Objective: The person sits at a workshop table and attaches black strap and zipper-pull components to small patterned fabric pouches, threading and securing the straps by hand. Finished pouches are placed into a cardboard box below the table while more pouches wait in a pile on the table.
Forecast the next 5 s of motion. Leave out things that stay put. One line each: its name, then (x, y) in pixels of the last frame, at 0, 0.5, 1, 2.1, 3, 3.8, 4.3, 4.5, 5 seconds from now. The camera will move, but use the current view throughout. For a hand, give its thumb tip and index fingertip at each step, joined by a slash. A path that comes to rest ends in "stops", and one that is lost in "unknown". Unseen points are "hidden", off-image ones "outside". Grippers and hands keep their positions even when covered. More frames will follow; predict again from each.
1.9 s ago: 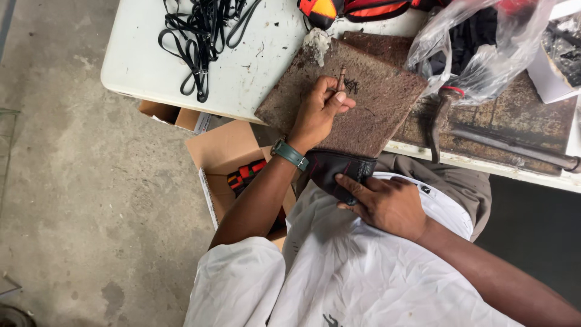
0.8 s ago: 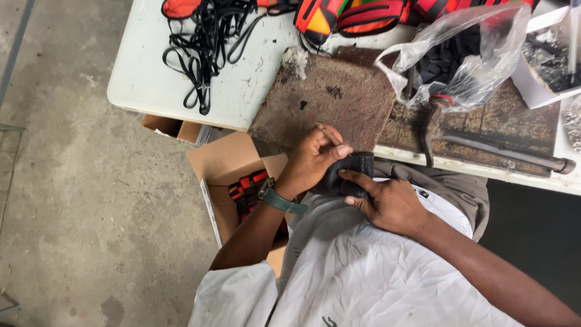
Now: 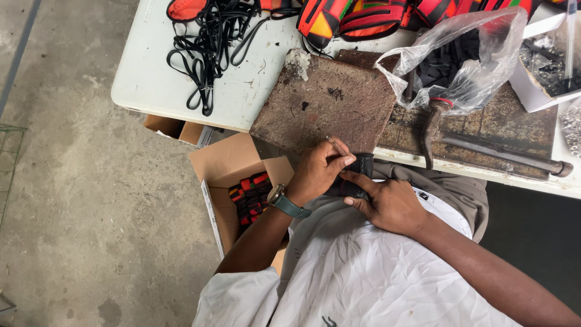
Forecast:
black pouch with red stitching: (352, 174) (354, 177) (354, 174) (357, 176) (338, 172) (340, 173) (342, 175) (344, 177) (349, 175)
thin metal hole punch: (337, 147) (345, 153) (351, 155) (354, 161) (320, 105) (337, 138) (336, 142) (341, 146) (349, 155)
metal-handled hammer: (486, 151) (486, 150) (497, 73) (493, 147) (491, 148) (491, 148) (491, 148) (491, 148) (477, 154)
left hand: (351, 158)/(347, 157) (355, 161)/(351, 161) (356, 160)/(350, 158) (354, 163)/(355, 151) (332, 105)/(326, 112) (349, 147)/(345, 145) (352, 152)/(349, 152) (354, 155)/(350, 155) (356, 160)/(351, 159)
right hand: (347, 204)/(344, 171) (459, 149)/(470, 134) (440, 115)/(456, 103) (458, 154)/(450, 122) (361, 200)/(365, 177) (342, 195)/(345, 173) (343, 196)/(344, 173) (352, 197)/(354, 175) (443, 144)/(455, 132)

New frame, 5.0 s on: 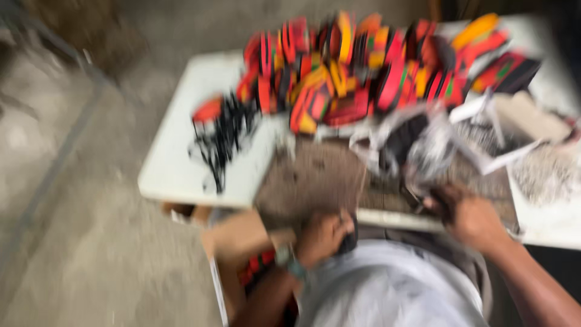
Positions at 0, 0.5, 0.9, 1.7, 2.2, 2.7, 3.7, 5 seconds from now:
black pouch with red stitching: (347, 238) (342, 243) (342, 241) (343, 234) (361, 237) (402, 172) (333, 177) (403, 177)
thin metal hole punch: (343, 219) (345, 218) (346, 218) (332, 195) (262, 137) (263, 148) stops
metal-handled hammer: (454, 209) (395, 196) (418, 203) (485, 200) stops
left hand: (351, 223)/(348, 223) (349, 221)/(347, 222) (349, 218)/(347, 218) (340, 195)/(338, 202) (265, 144)/(262, 143) (363, 202)/(361, 164) (336, 191)/(308, 160) (410, 175)/(394, 158)
right hand: (425, 203)/(434, 192) (407, 201)/(405, 193) (410, 206)/(399, 183) (357, 259)/(338, 243) (393, 262)/(391, 238) (410, 206)/(418, 182) (552, 197)/(566, 197) (419, 178)/(431, 168)

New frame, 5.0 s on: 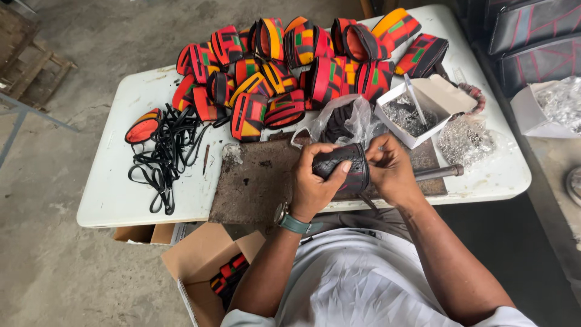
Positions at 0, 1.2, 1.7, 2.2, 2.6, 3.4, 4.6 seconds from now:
black pouch with red stitching: (341, 167) (332, 164) (333, 170) (324, 173) (331, 180) (331, 187) (248, 188)
left hand: (347, 164)/(331, 150) (340, 165)/(326, 145) (338, 174)/(322, 150) (324, 177)/(306, 152) (330, 179)/(315, 167) (334, 187)/(317, 165) (282, 212)/(268, 193)
right hand: (360, 165)/(368, 154) (461, 136)/(461, 124) (482, 144)/(484, 140) (481, 143)/(485, 140) (421, 160)/(422, 153) (351, 181)/(370, 172) (339, 199)/(336, 190)

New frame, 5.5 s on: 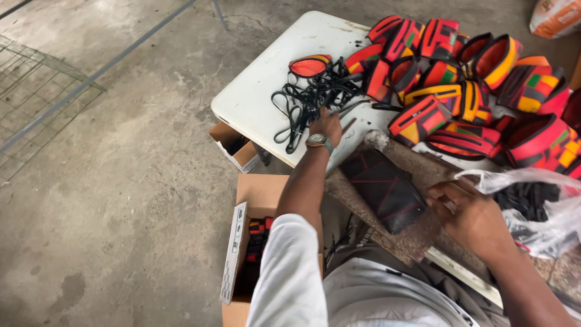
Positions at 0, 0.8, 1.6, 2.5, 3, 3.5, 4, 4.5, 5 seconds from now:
black wrist strap with metal ring: (345, 109) (477, 185) (414, 251) (451, 254) (456, 254) (421, 243) (430, 250) (444, 252) (456, 257)
short black fabric tab: hidden hidden hidden (550, 218) (502, 238) hidden hidden hidden hidden
short black fabric tab: hidden hidden hidden hidden hidden hidden hidden (532, 211) (508, 233)
left hand: (337, 118)/(340, 110) (431, 204)/(428, 197) (442, 211)/(450, 212) (474, 220)/(487, 219) (474, 220)/(481, 213) (434, 207)/(440, 200) (440, 211)/(452, 209) (458, 216)/(471, 215) (471, 222)/(480, 216)
right hand: (434, 204)/(433, 193) (500, 173)/(489, 173) (503, 203)/(498, 195) (546, 227)/(561, 209) (503, 261)/(512, 254) (515, 195)/(513, 188) (504, 191)/(510, 188) (558, 215)/(544, 206) (525, 231)/(522, 220)

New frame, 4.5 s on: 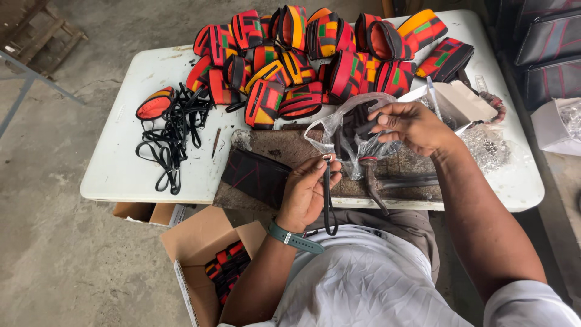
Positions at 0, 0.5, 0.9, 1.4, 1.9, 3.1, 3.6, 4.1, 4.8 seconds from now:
black wrist strap with metal ring: (329, 197) (339, 195) (341, 196) (344, 204) (342, 200) (347, 205) (348, 211) (347, 200) (345, 198)
short black fabric tab: (367, 128) (360, 154) (347, 151) (359, 156) (358, 167) (354, 187) stops
left hand: (321, 164)/(329, 158) (333, 163)/(337, 154) (334, 164)/(340, 157) (347, 175)/(352, 166) (339, 170)/(343, 159) (343, 195)/(345, 183) (352, 195)/(353, 177) (350, 202)/(348, 182) (350, 200)/(347, 183)
right hand: (380, 122)/(372, 120) (367, 146)/(363, 139) (354, 167)/(355, 153) (360, 160)/(368, 145) (359, 175)/(357, 166) (353, 190)/(362, 189) (365, 193)/(372, 183) (366, 193)/(376, 186) (362, 197)/(376, 189)

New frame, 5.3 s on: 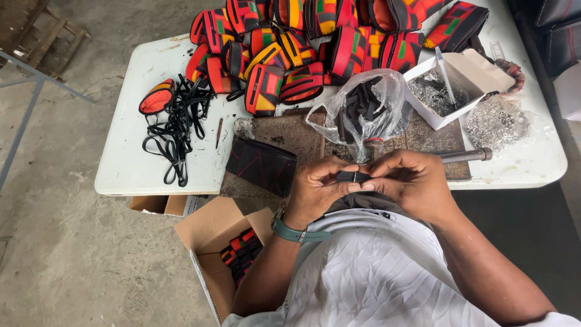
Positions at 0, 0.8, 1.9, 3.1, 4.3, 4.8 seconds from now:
black pouch with red stitching: (261, 166) (261, 166) (295, 138) (310, 136) (322, 137) (336, 132)
black wrist strap with metal ring: (347, 178) (347, 188) hidden (426, 146) (366, 216) (352, 196)
short black fabric tab: (362, 177) (351, 175) hidden (372, 143) (341, 169) (338, 157)
left hand: (356, 186)/(356, 172) (356, 192)/(345, 162) (304, 165)/(300, 167) (317, 157)/(322, 157) (335, 162)/(336, 157) (331, 141)/(334, 138)
right hand: (369, 184)/(375, 176) (364, 195)/(356, 179) (402, 128)/(401, 124) (395, 150)/(389, 142) (348, 173)/(354, 164) (437, 87)/(442, 89)

